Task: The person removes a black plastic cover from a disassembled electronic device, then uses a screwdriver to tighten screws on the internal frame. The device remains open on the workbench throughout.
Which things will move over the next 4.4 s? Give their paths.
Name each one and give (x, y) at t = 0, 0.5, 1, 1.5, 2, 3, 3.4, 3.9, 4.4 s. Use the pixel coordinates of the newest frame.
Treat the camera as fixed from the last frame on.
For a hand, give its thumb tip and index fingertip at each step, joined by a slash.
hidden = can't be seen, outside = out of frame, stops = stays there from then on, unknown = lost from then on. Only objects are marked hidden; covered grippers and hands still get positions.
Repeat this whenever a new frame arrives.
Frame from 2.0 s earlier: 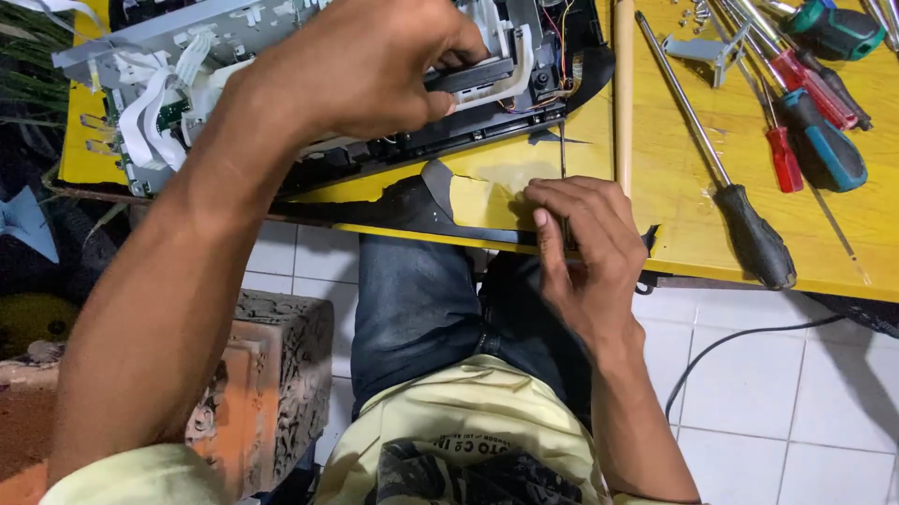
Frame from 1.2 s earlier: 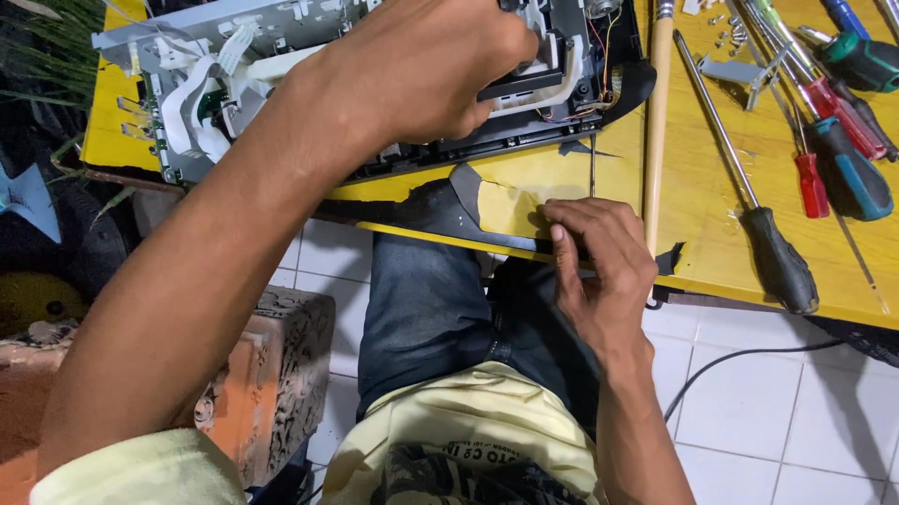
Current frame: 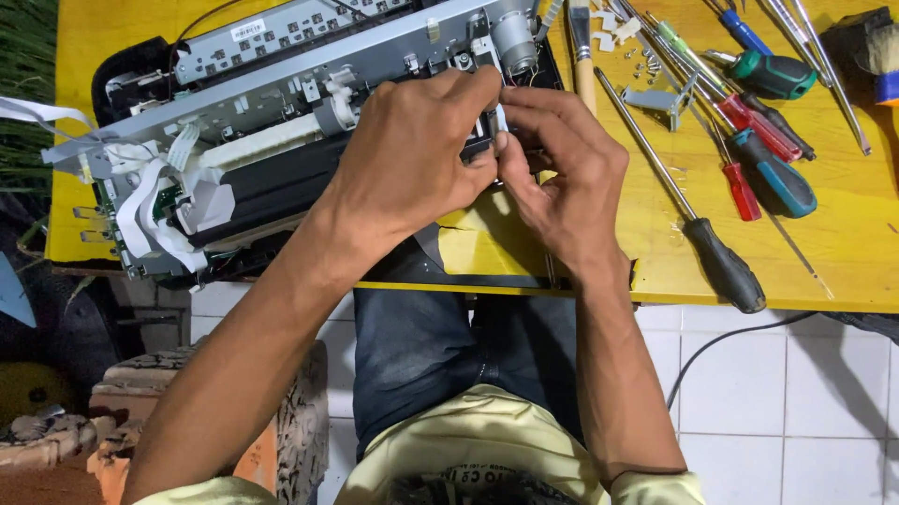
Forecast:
long black plastic cover with gray guides: (341, 175) (344, 172) (334, 173) (326, 175) (335, 166) (335, 169) (339, 158) (315, 166) (363, 146)
left hand: (497, 150)/(486, 104) (509, 139)/(482, 110) (505, 141)/(489, 99) (435, 177)/(452, 72) (188, 249)/(156, 211) (182, 242)/(155, 221) (195, 241)/(160, 216) (166, 244)/(131, 219) (264, 181)/(288, 168)
right hand: (500, 131)/(501, 108) (513, 122)/(505, 106) (507, 114)/(502, 106) (484, 142)/(490, 104) (253, 229)/(229, 160) (265, 182)/(276, 193) (273, 183)/(288, 189) (334, 173)/(336, 138) (358, 230)/(352, 193)

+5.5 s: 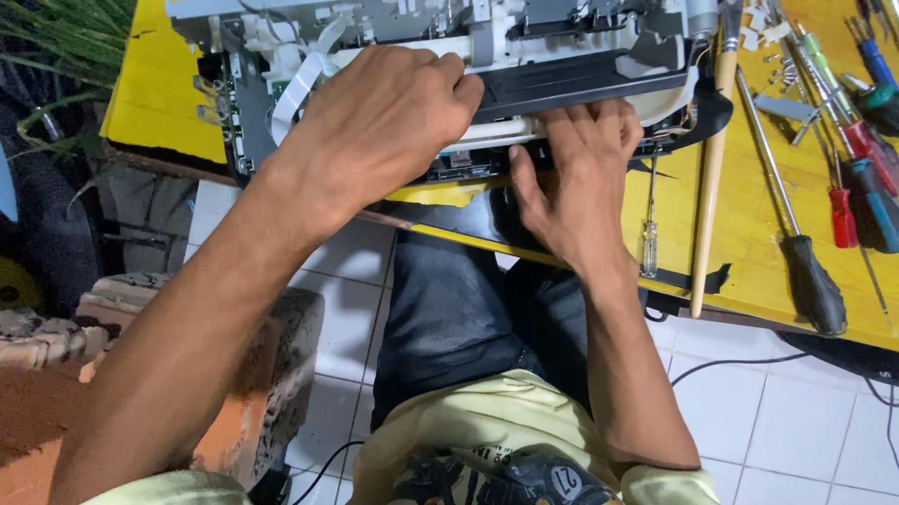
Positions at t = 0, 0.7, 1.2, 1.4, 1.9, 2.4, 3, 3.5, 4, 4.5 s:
left hand: (416, 98)/(435, 108) (413, 109)/(430, 122) (409, 118)/(421, 120) (406, 122)/(423, 122) (388, 115)/(420, 124) (390, 112)/(424, 120) (391, 113)/(420, 116) (457, 133)/(439, 111) (449, 116)/(426, 118) (439, 119)/(426, 109)
right hand: (518, 146)/(530, 129) (517, 146)/(539, 143) (518, 150)/(532, 127) (526, 162)/(533, 124) (521, 156)/(528, 142) (515, 145)/(525, 149) (509, 148)/(528, 144) (495, 155)/(518, 122) (492, 158)/(517, 144) (489, 156)/(526, 130)

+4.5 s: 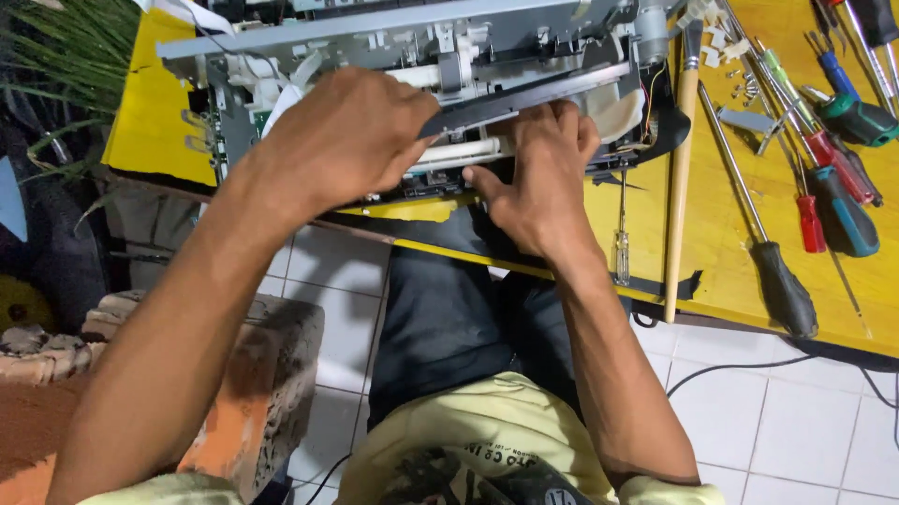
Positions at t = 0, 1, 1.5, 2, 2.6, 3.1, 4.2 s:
left hand: (414, 143)/(402, 133) (391, 140)/(419, 137) (384, 139)/(450, 97) (404, 135)/(458, 98) (297, 182)/(310, 129) (309, 175)/(295, 127) (321, 168)/(270, 125)
right hand: (465, 174)/(498, 149) (473, 171)/(501, 138) (470, 177)/(499, 140) (474, 172)/(507, 190) (489, 168)/(511, 178) (398, 150)/(386, 115) (341, 204)/(325, 111)

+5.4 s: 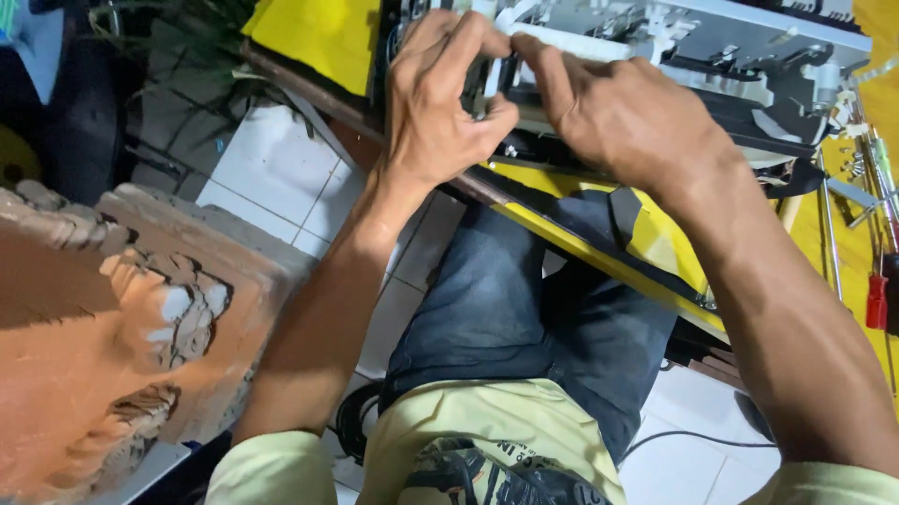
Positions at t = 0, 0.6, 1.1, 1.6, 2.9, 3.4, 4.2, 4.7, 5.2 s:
long black plastic cover with gray guides: (657, 109) (671, 97) (667, 97) (673, 89) (684, 83) (670, 92) (676, 95) (666, 96) (660, 105)
left hand: (492, 86)/(492, 60) (497, 94)/(502, 46) (498, 82)/(513, 48) (503, 84)/(513, 43) (480, 95)/(515, 10) (489, 89)/(496, 46) (493, 98)/(503, 59) (558, 121)/(598, 61) (576, 101)/(586, 88)
right hand: (560, 98)/(530, 44) (582, 106)/(612, 80) (621, 130)/(622, 84) (620, 126)/(634, 78) (688, 134)/(748, 36) (510, 101)/(527, 47) (549, 102)/(538, 68) (770, 139)/(771, 101) (776, 129)/(770, 99)

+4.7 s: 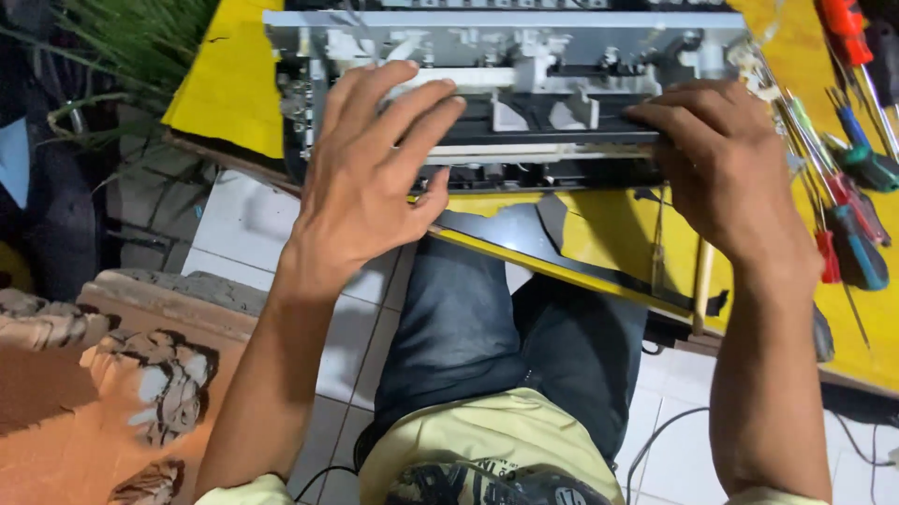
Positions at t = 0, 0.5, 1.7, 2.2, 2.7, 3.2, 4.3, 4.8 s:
left hand: (445, 160)/(458, 104) (462, 136)/(466, 124) (406, 137)/(431, 123) (419, 138)/(429, 121) (418, 127)/(428, 118) (406, 121)/(449, 113) (383, 120)/(417, 113) (417, 127)/(421, 113)
right hand: (651, 137)/(638, 104) (660, 124)/(643, 99) (653, 114)/(648, 97) (645, 127)/(647, 118) (643, 109)/(645, 94) (648, 133)/(636, 113) (649, 124)/(637, 111) (648, 104)/(626, 80)

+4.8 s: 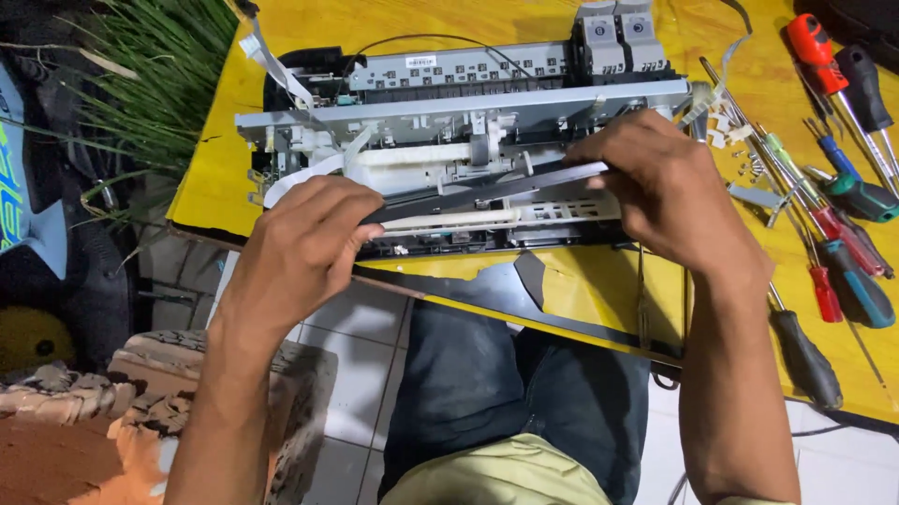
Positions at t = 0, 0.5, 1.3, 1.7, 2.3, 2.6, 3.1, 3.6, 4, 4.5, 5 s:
long black plastic cover with gray guides: (485, 194) (485, 201) (494, 198) (492, 195) (472, 197) (501, 201) (497, 184) (503, 200) (502, 199) (502, 199) (507, 191)
left hand: (375, 221)/(377, 208) (344, 215)/(360, 214) (367, 239)/(347, 204) (360, 223)/(359, 199) (398, 235)/(396, 203) (610, 221)/(636, 174) (570, 192)/(592, 173) (577, 213)/(592, 208) (573, 210)/(586, 197) (590, 216)/(607, 199) (527, 214)/(563, 147)
right hand: (598, 175)/(573, 156) (594, 187)/(575, 173) (382, 226)/(398, 209) (393, 212)/(403, 215) (614, 225)/(622, 202) (618, 206)/(645, 156) (636, 201)/(645, 168) (638, 201)/(650, 171) (637, 200)/(649, 174) (627, 205)/(647, 172) (637, 197)/(648, 177)

